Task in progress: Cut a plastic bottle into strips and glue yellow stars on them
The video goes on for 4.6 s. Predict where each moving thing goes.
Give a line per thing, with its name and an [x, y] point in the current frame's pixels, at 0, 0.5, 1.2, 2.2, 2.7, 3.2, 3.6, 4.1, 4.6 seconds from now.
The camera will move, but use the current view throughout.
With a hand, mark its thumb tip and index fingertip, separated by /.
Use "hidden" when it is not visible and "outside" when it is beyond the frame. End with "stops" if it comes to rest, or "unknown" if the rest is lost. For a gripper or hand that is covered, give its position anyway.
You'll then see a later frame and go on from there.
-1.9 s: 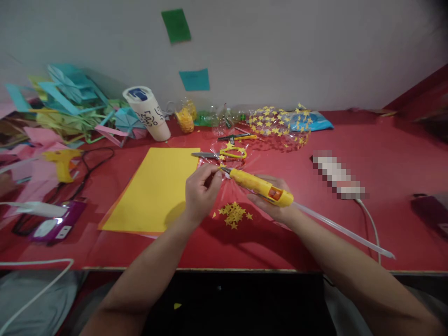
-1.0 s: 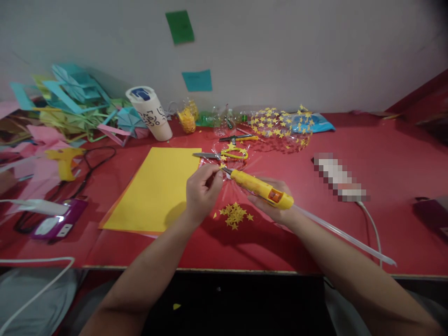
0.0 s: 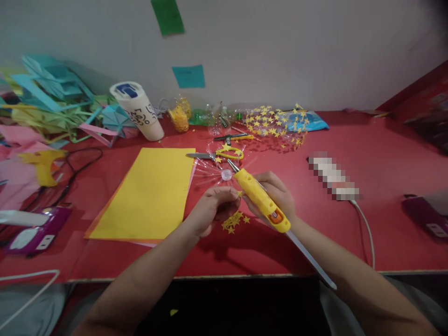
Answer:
yellow hot glue gun: [261, 199] [258, 180] [254, 157] [246, 160] [246, 160] [243, 160] [262, 148] [280, 137] [286, 151]
small yellow paper star: [240, 194] [219, 159] [224, 146] hidden hidden hidden [223, 145] stops
left hand: [239, 194]/[234, 206] [224, 170]/[225, 163] [234, 168]/[232, 166] [230, 168]/[231, 166] [229, 167]/[231, 166] [228, 168]/[231, 166] [229, 167]/[230, 165] [231, 168]/[232, 150] [188, 150]/[192, 164]

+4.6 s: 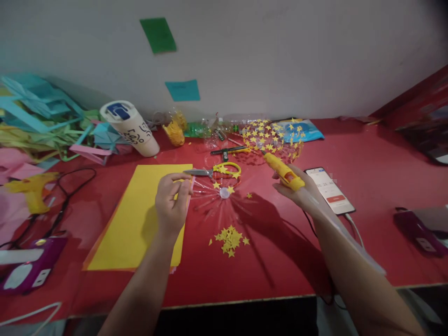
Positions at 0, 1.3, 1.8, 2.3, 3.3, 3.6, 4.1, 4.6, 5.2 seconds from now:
yellow hot glue gun: [284, 173] [272, 189] stops
clear plastic bottle cut into strips: [224, 192] [221, 193] [218, 185] [220, 175] [210, 186] stops
small yellow paper star: [223, 169] [218, 167] [220, 161] [206, 155] [205, 163] [204, 159] [207, 159] [209, 161] [207, 163]
left hand: [187, 180]/[191, 192] [213, 200]/[214, 192] [213, 193]/[207, 186] [215, 191]/[208, 177] [217, 194]/[212, 180] [218, 194]/[214, 180] [219, 195]/[214, 182] [219, 197]/[214, 182] [214, 196]/[216, 183]
right hand: [274, 183]/[277, 180] [237, 189]/[241, 190] [239, 186]/[242, 184] [246, 177]/[247, 176] [231, 182]/[221, 184] [226, 185]/[223, 187] [224, 191]/[216, 189] [225, 189]/[220, 192] [221, 192]/[219, 192]

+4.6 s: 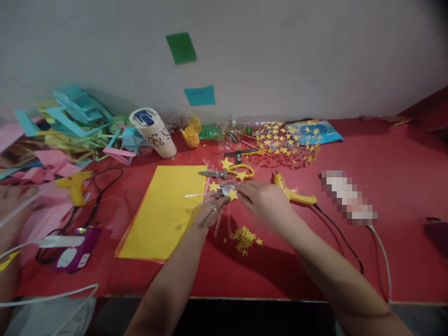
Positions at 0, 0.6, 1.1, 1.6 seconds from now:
left hand: [234, 198]/[229, 184] [230, 197]/[231, 185] [230, 198]/[225, 183] [228, 197]/[220, 183]

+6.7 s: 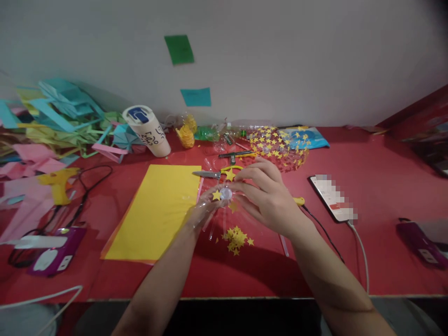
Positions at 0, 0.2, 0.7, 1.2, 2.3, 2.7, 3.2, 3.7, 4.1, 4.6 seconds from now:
clear plastic bottle cut into strips: [225, 194] [225, 194] [225, 194] [221, 188] [219, 187] [227, 192] [229, 203] stops
left hand: [228, 203]/[225, 188] [228, 204]/[226, 188] [227, 202]/[225, 189] [227, 193]/[221, 186] [224, 192]/[218, 183] [226, 196]/[221, 188] [207, 201]/[205, 189] [191, 196]/[186, 192] [218, 209]/[214, 217] [243, 231]/[237, 247]
right hand: [236, 192]/[225, 191] [238, 192]/[227, 190] [240, 190]/[230, 188] [252, 176]/[246, 171] [257, 163]/[253, 158] [247, 181]/[245, 185] [246, 205]/[243, 207] [258, 227]/[256, 231] [241, 231]/[239, 230] [252, 240]/[243, 236]

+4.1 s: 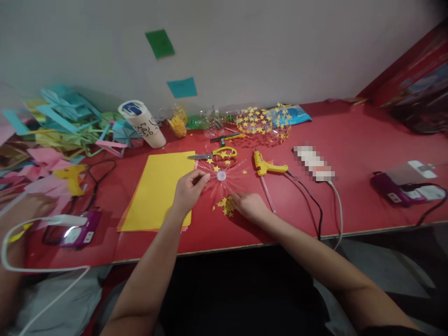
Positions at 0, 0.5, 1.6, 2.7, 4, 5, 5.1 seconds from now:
yellow hot glue gun: [265, 166] [265, 166] [265, 166] [253, 166] [248, 182] stops
small yellow paper star: hidden hidden [231, 185] [233, 182] [210, 169] stops
left hand: [208, 175]/[206, 183] [228, 186]/[225, 201] [229, 186]/[229, 193] [235, 186]/[236, 190] [209, 172]/[212, 178] stops
right hand: [234, 200]/[233, 201] [239, 196]/[233, 197] [245, 179]/[241, 181] [238, 179]/[239, 178] [237, 189]/[236, 193] unknown

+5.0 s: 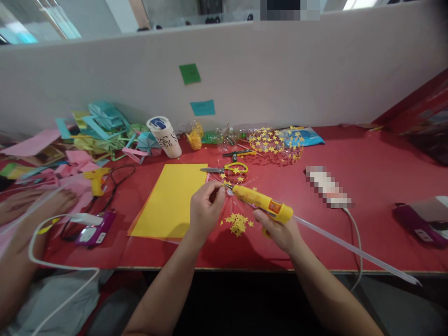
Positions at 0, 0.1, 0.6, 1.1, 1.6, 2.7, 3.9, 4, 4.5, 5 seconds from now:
yellow hot glue gun: [262, 202] [262, 202] [263, 203] [271, 192] [276, 185] [267, 193] stops
clear plastic bottle cut into strips: [230, 191] [230, 191] [230, 191] [230, 191] [230, 191] [230, 191] [235, 183] stops
small yellow paper star: [224, 184] [224, 184] [224, 184] [225, 184] [224, 185] [229, 182] [237, 177] stops
left hand: [223, 188]/[225, 193] [223, 187]/[225, 193] [223, 187]/[226, 192] [223, 187]/[226, 192] [222, 188]/[223, 195] [229, 182]/[228, 184] [236, 180]/[236, 176] [236, 180]/[236, 176] [235, 178]/[237, 179] [235, 180]/[237, 179]

